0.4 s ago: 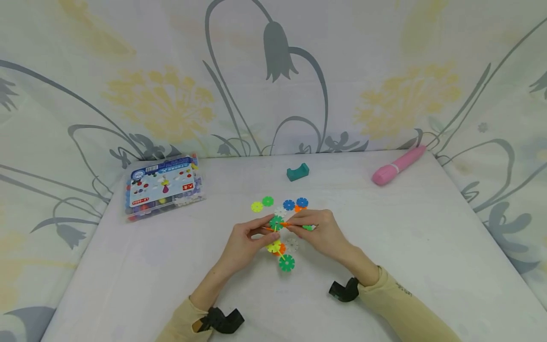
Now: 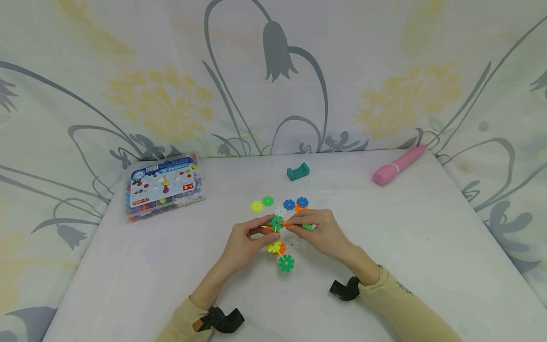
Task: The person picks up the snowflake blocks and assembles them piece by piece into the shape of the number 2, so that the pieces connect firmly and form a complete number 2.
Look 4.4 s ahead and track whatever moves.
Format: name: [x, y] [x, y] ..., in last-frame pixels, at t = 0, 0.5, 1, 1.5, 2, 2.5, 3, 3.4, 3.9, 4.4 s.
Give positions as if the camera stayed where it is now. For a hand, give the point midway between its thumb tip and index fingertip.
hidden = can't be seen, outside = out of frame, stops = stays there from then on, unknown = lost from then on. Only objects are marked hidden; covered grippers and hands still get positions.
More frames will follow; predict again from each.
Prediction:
green and yellow snowflake block assembly: [276, 240] [272, 236] [269, 235] [266, 233] [267, 234] [266, 233] [266, 233] [268, 234] stops
light green snowflake block: [309, 227] [309, 227] [307, 231] [306, 228] [307, 231] [293, 226] [290, 228] [289, 228] [293, 220] [291, 221]
left hand: [279, 226] [276, 220] [274, 219] [271, 219] [273, 219] [270, 218] [271, 218] [273, 219] stops
right hand: [289, 228] [290, 225] [298, 222] [304, 229] [305, 232] [295, 224] [291, 226] [292, 225] [294, 219] [294, 220]

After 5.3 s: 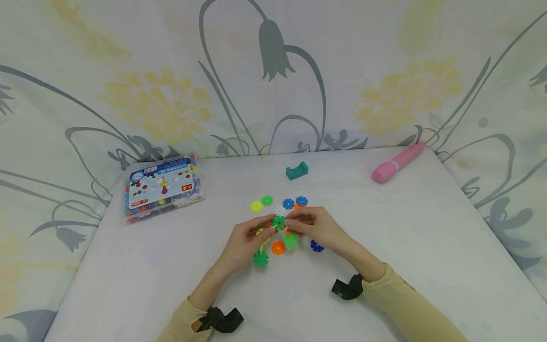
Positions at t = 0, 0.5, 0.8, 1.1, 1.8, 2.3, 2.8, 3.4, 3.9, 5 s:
green and yellow snowflake block assembly: [268, 235] [270, 217] [276, 200] [275, 202] [274, 207] [272, 212] [269, 242] [252, 226] [250, 225] [259, 232]
orange snowflake block: [286, 233] [287, 230] [290, 219] [287, 219] [285, 221] [289, 223] [287, 243] [265, 219] [261, 216] [267, 218]
light green snowflake block: [291, 241] [285, 240] [281, 225] [279, 226] [279, 229] [286, 234] [292, 253] [273, 225] [271, 221] [277, 220]
dark blue snowflake block: [317, 245] [317, 245] [317, 245] [317, 245] [317, 245] [317, 245] [317, 245] [318, 246] [302, 228] [288, 222]
left hand: [277, 223] [266, 211] [267, 215] [279, 228] [278, 226] [281, 228] [288, 238] [268, 219] [265, 216] [269, 217]
right hand: [288, 223] [293, 218] [299, 211] [298, 212] [294, 216] [295, 214] [288, 232] [313, 238] [303, 231] [291, 225]

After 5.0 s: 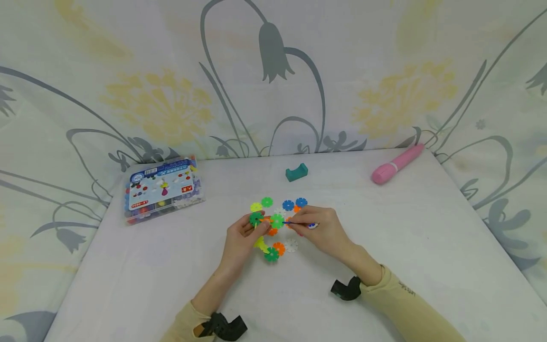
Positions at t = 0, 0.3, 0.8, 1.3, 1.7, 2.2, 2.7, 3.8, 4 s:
green and yellow snowflake block assembly: [259, 233] [259, 235] [259, 236] [258, 237] [260, 238] [265, 242] [258, 239] [254, 233] [254, 233]
orange snowflake block: [267, 219] [267, 222] [266, 223] [265, 225] [268, 226] [274, 232] [264, 225] [259, 220] [259, 221]
light green snowflake block: [277, 221] [277, 222] [277, 223] [277, 225] [279, 228] [284, 236] [276, 226] [270, 220] [270, 221]
dark blue snowflake block: [288, 222] [288, 223] [288, 224] [287, 226] [290, 231] [295, 239] [287, 228] [281, 220] [282, 221]
pink snowflake block: [305, 230] [305, 230] [305, 230] [305, 230] [305, 230] [305, 230] [305, 230] [293, 224] [293, 224]
left hand: [269, 218] [272, 221] [274, 223] [274, 224] [274, 223] [280, 230] [274, 226] [266, 218] [266, 217]

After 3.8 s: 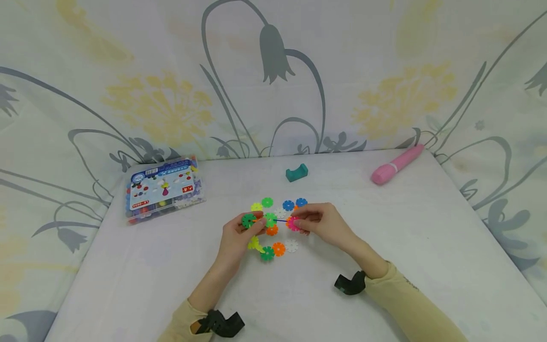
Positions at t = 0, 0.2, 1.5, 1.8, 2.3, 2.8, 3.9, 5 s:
green and yellow snowflake block assembly: [255, 233] [254, 233] [260, 235] [258, 234] [257, 235] [268, 231] [279, 202] [277, 200]
orange snowflake block: [259, 220] [260, 221] [264, 224] [261, 220] [261, 222] [276, 229] [293, 210] [287, 203]
light green snowflake block: [270, 220] [271, 221] [276, 223] [272, 222] [272, 225] [284, 237] [285, 218] [282, 213]
dark blue snowflake block: [281, 220] [282, 221] [286, 222] [282, 225] [282, 229] [292, 244] [280, 225] [276, 222]
pink snowflake block: [293, 223] [293, 223] [296, 222] [291, 227] [290, 232] [300, 253] [271, 230] [270, 230]
left hand: [267, 218] [267, 217] [273, 221] [270, 218] [271, 222] [271, 217] [281, 227] [277, 225]
right hand: [295, 221] [295, 220] [296, 218] [292, 223] [290, 224] [290, 234] [290, 223] [311, 222]

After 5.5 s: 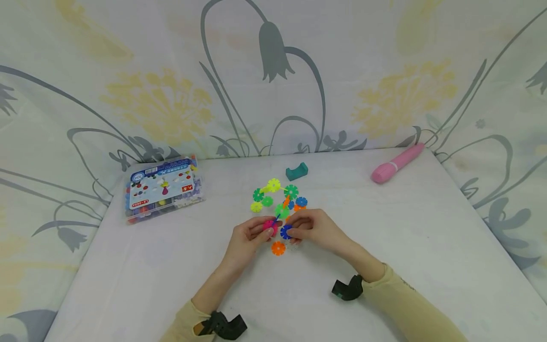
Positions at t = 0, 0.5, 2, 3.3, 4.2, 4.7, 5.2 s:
green and yellow snowflake block assembly: [278, 198] [279, 199] [276, 202] [267, 199] stops
orange snowflake block: [287, 201] [290, 202] [286, 201] [277, 196] stops
pink snowflake block: [271, 227] [274, 228] [285, 234] [280, 228] [280, 229] [282, 230] [279, 226]
dark blue snowflake block: [286, 232] [279, 241] [279, 246] [275, 239] [277, 238] [278, 239] [268, 234]
right hand: [289, 230] [282, 238] [282, 243] stops

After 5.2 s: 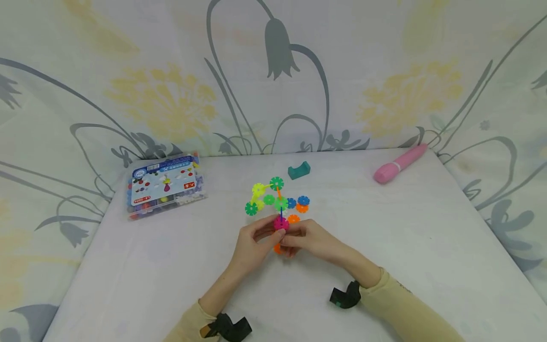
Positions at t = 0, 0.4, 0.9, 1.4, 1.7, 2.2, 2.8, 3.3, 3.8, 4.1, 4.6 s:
green and yellow snowflake block assembly: [269, 198] [260, 193] [239, 190] [240, 197] [244, 197] [254, 196] [268, 198] [262, 192] [261, 192] [260, 191] [265, 193]
orange snowflake block: [279, 194] [270, 190] [245, 185] [242, 191] [247, 191] [262, 192] [277, 194] [271, 186] [269, 185] [268, 185] [273, 186]
light green snowflake block: [281, 204] [271, 201] [248, 193] [246, 199] [250, 200] [263, 201] [277, 204] [272, 197] [271, 195] [270, 194] [275, 197]
dark blue snowflake block: [281, 214] [271, 210] [249, 204] [249, 208] [252, 210] [264, 211] [276, 215] [272, 206] [271, 204] [271, 204] [275, 206]
pink snowflake block: [281, 224] [272, 220] [252, 213] [254, 217] [256, 219] [263, 220] [274, 224] [271, 216] [271, 215] [271, 215] [275, 217]
dark blue snowflake block: [270, 232] [262, 228] [252, 224] [255, 227] [256, 229] hidden hidden [273, 226] [274, 226] stops
yellow snowflake block: [259, 204] [259, 204] [259, 204] [260, 207] [272, 213] [287, 234] [278, 237] [277, 237] [272, 238] stops
left hand: [285, 224] [274, 217] [255, 208] [258, 214] [260, 216] [269, 215] [279, 223] [275, 219] stops
right hand: [280, 241] [273, 236] [267, 208] [263, 206] [276, 213] [290, 234] [282, 236] [282, 238] [275, 240] stops

